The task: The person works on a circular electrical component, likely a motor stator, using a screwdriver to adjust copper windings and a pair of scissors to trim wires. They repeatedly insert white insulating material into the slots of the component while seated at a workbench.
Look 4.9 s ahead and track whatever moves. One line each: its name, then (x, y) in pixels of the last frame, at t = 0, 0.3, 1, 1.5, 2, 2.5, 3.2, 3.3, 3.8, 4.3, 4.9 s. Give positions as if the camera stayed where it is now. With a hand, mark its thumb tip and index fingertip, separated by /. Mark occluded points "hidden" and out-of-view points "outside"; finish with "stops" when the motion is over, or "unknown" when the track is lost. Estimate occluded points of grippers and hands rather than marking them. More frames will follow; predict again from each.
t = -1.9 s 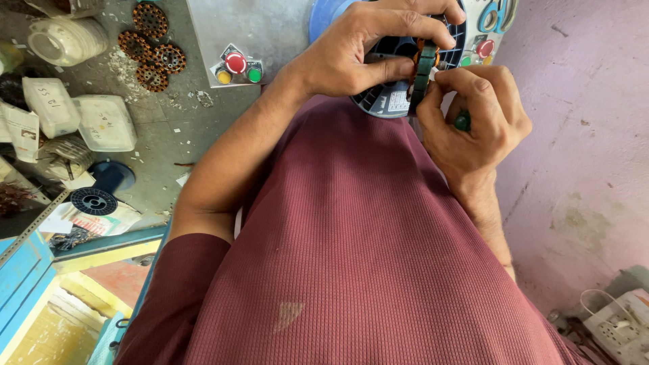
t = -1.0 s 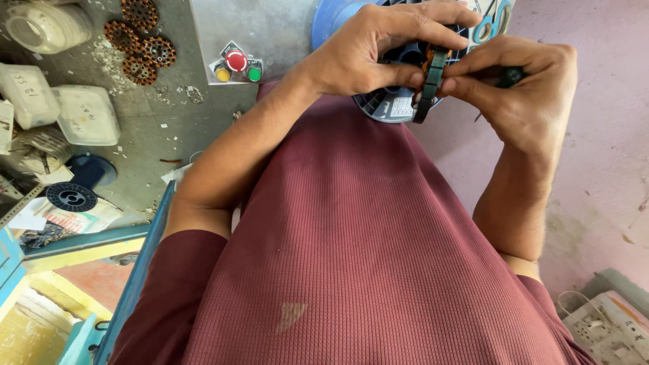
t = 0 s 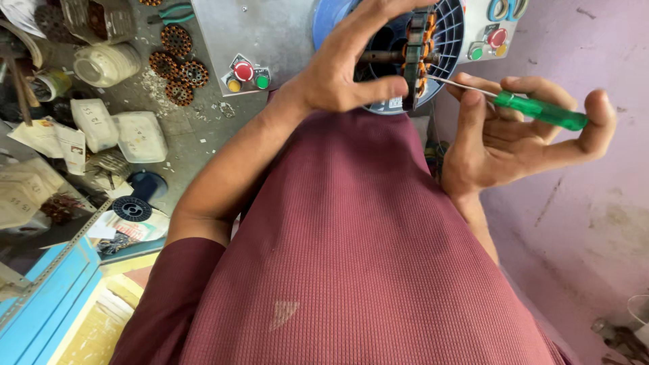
copper-wound stator with shaft: (416, 58) (414, 67) (416, 70) (421, 75) (453, 47) stops
green-handled screwdriver: (512, 101) (471, 129) (509, 89) (459, 97) (490, 47) (476, 32) (473, 32) (474, 27) (498, 53) (548, 108) (530, 124)
left hand: (401, 96)/(417, 10) (407, 76)/(422, 37) (409, 71)/(429, 41) (417, 80)/(439, 45) outside outside outside outside (340, 8)/outside (494, 103)/(526, 57) (463, 88)/(463, 89)
right hand: (476, 92)/(592, 106) (449, 108)/(518, 155) (470, 79)/(575, 87) (461, 76)/(508, 82) (476, 35)/(480, 25) (460, 31)/(472, 25) (462, 28)/(469, 25) (462, 24)/(469, 22) (473, 16)/(478, 12) (515, 68)/(530, 73) (493, 88)/(504, 94)

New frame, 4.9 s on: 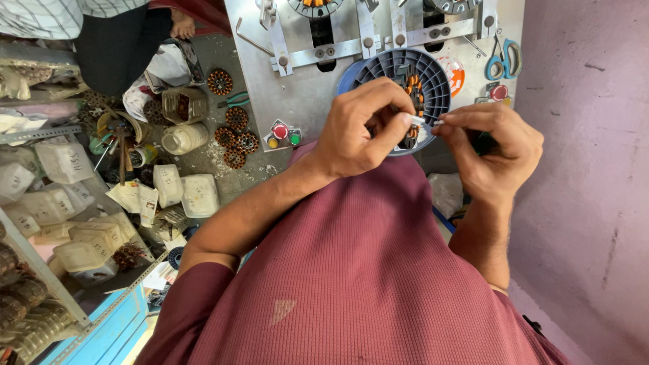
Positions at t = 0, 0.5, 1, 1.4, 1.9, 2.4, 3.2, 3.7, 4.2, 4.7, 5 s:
green-handled screwdriver: (485, 143) (507, 79) (476, 131) (458, 142) (450, 128) (449, 125) (441, 102) (464, 81) (461, 83) (493, 90) (468, 122)
white insulation strip: (416, 120) (391, 117) (438, 118) (420, 124) (418, 107) (416, 95) hidden hidden hidden hidden hidden
white insulation strip: (438, 123) (484, 69) hidden hidden hidden hidden hidden hidden hidden hidden hidden
left hand: (406, 113)/(406, 114) (383, 110)/(381, 107) (425, 126)/(434, 111) (411, 127)/(410, 117) (403, 112)/(405, 101) (406, 103)/(413, 73) (400, 95)/(413, 70) (401, 103)/(412, 68) (400, 96)/(410, 59) (418, 134)/(418, 48) (425, 136)/(416, 55)
right hand: (449, 117)/(456, 120) (491, 66)/(493, 59) (436, 121)/(444, 111) (427, 121)/(433, 116) (428, 107)/(434, 99) (424, 101)/(430, 95) (415, 93)/(414, 88) (419, 94)/(428, 80) (442, 88)/(458, 54) (474, 89)/(556, 70) (452, 111)/(523, 122)

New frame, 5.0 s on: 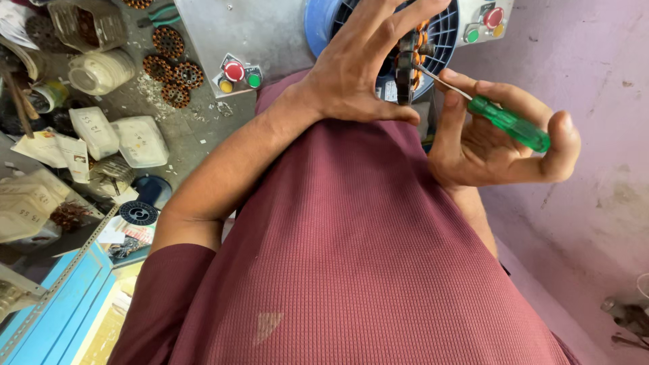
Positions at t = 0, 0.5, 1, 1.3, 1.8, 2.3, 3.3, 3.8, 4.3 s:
copper-wound stator with shaft: (410, 59) (410, 61) (411, 69) (409, 71) (411, 66) (391, 59) (389, 50) (392, 49) (410, 54)
green-handled screwdriver: (485, 108) (465, 97) (511, 60) (495, 30) (515, 151) (465, 180) outside outside (495, 6)
left hand: (418, 112)/(420, 4) (402, 64)/(418, 29) (406, 67)/(424, 38) (405, 69)/(425, 35) (397, 53)/(428, 25) (382, 39)/(410, 12) (375, 34)/outside (378, 34)/(416, 0) (405, 46)/(420, 12)
right hand: (460, 88)/(565, 121) (440, 78)/(497, 111) (471, 52)/(586, 32) (463, 48)/outside (486, 143)/(561, 114) (452, 186)/(498, 164) outside outside outside

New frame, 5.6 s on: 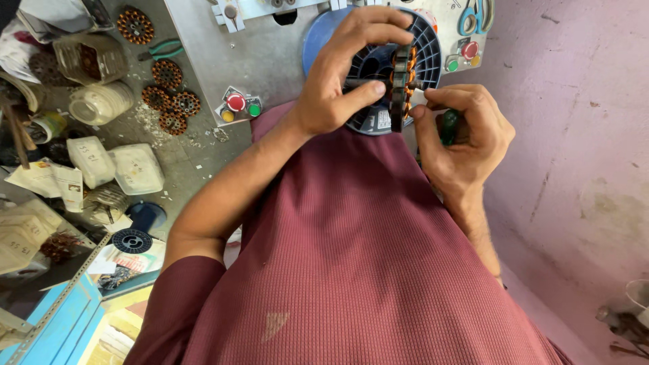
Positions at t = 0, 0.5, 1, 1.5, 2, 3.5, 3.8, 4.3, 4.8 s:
copper-wound stator with shaft: (403, 86) (394, 91) (394, 89) (391, 89) (394, 92) (392, 83) (393, 85) (392, 88) (388, 80)
green-handled screwdriver: (448, 124) (435, 125) (424, 121) (447, 91) (451, 78) (442, 113) (482, 96) (462, 78) (465, 37)
white insulation strip: (419, 97) (408, 96) (403, 92) (403, 93) hidden hidden hidden hidden hidden
left hand: (383, 92)/(404, 46) (391, 105)/(405, 77) (391, 93)/(409, 67) (389, 93)/(409, 62) (385, 101)/(409, 59) (382, 93)/(401, 59) (382, 93)/(403, 58) (388, 90)/(405, 59) (344, 55)/(365, 19)
right hand: (426, 100)/(434, 100) (414, 97)/(422, 97) (409, 97)/(410, 93) (407, 96)/(416, 80) (409, 93)/(427, 77) (418, 97)/(464, 127) (442, 83)/(533, 87) (427, 71)/(492, 62) (455, 29)/(454, 18)

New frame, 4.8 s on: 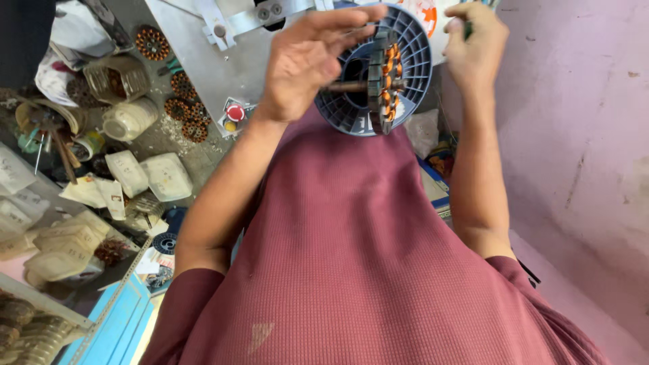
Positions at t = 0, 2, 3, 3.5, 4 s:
copper-wound stator with shaft: (382, 84) (382, 84) (382, 84) (372, 79) (373, 73)
green-handled screwdriver: (467, 29) (486, 59) (431, 119) (419, 121) (412, 123)
white insulation strip: hidden (460, 35) (390, 89) (384, 83) (382, 76)
left hand: (331, 61)/(347, 24) outside (352, 89)/(354, 58) (370, 94)/(373, 55) (367, 86)/(375, 53)
right hand: (455, 23)/(452, 11) (465, 37)/(472, 33) (400, 86)/(406, 88) (394, 86)/(396, 82) (390, 78)/(389, 79)

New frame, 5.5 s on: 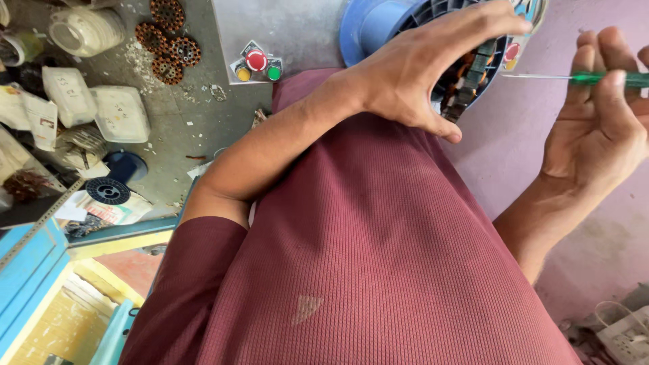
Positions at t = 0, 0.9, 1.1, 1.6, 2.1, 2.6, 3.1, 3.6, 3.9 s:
copper-wound stator with shaft: (469, 77) (457, 69) (460, 67) (464, 80) (461, 83) (461, 65) (455, 66) (444, 42) (444, 42)
green-handled screwdriver: (586, 78) (528, 135) (545, 90) (585, 81) (604, 131) (475, 26) (480, 21) (534, 64) (520, 141)
white insulation strip: hidden hidden hidden hidden hidden hidden hidden (501, 38) (494, 107)
left hand: (440, 133)/(513, 26) (443, 74)/(456, 48) (449, 72)/(466, 35) (461, 76)/(489, 51) (454, 77)/(487, 49) (449, 30)/(487, 3) (450, 28)/(490, 1) (474, 70)/(485, 46) (492, 119)/(506, 99)
right hand: (598, 80)/(612, 71) (507, 101)/(559, 156) (516, 100)/(588, 116) (538, 74)/(629, 70) (595, 94)/(590, 107) (468, 24)/(474, 15) (467, 23)/(478, 13) (509, 43)/(520, 40) (488, 105)/(514, 102)

